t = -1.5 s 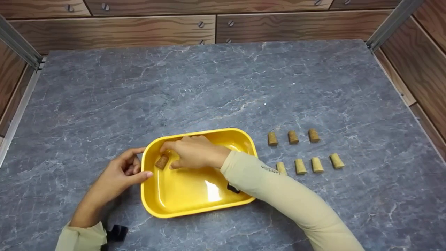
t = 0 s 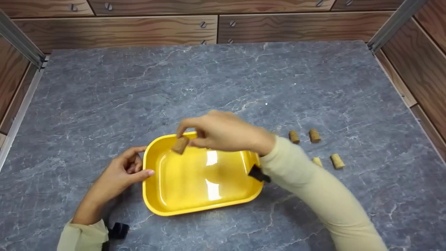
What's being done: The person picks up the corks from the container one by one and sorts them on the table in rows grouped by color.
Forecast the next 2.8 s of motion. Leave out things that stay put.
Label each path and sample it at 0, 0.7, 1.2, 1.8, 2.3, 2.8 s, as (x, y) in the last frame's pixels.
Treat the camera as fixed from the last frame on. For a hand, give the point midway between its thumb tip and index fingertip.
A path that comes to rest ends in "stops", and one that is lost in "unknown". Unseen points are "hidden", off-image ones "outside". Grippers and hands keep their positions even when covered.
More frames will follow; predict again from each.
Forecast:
dark brown cork: (180, 145) (277, 114) (326, 118) (333, 130) (331, 134) (325, 132)
right hand: (192, 145) (282, 115) (329, 119) (337, 131) (333, 135) (329, 138)

